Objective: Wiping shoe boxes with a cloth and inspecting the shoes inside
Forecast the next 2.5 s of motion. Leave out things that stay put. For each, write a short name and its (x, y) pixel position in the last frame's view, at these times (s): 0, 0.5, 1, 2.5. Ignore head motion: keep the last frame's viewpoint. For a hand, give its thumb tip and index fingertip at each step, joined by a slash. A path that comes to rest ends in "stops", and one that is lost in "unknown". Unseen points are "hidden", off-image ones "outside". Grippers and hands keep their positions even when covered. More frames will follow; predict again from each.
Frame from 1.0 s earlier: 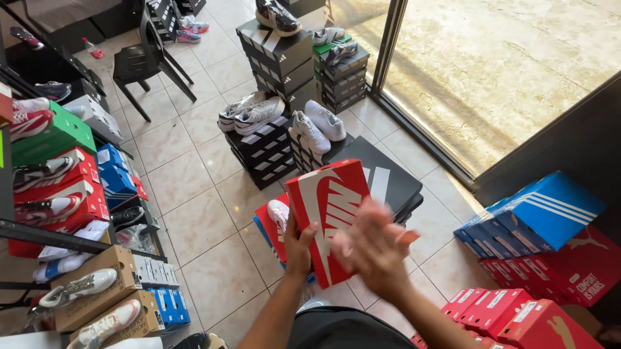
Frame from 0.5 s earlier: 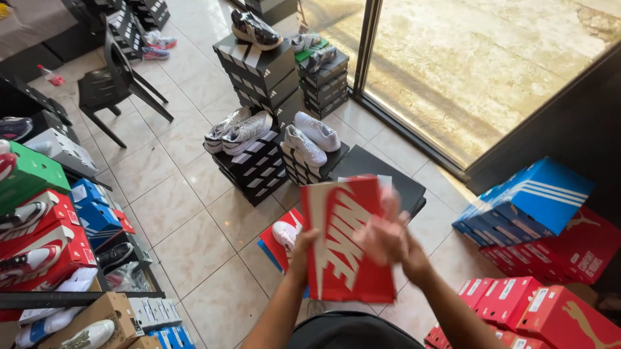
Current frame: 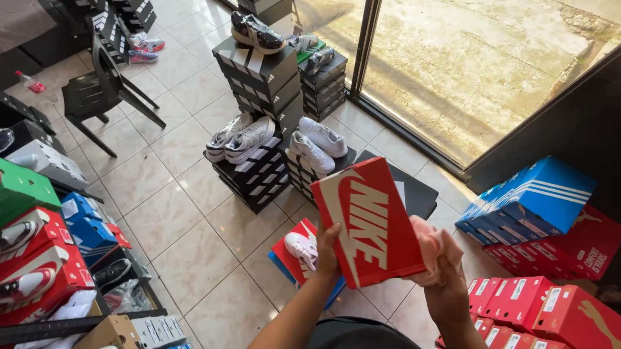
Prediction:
red Nike shoe box: (369, 223) (397, 234) (475, 268) (604, 190)
pink cloth: (432, 248) (440, 234) (514, 262) outside
left hand: (339, 225)/(340, 211) (386, 228)/(365, 191) (448, 227)/(452, 216) (588, 170)/(571, 170)
right hand: (429, 258)/(430, 234) (423, 240)/(441, 214) (486, 273)/(477, 253) outside

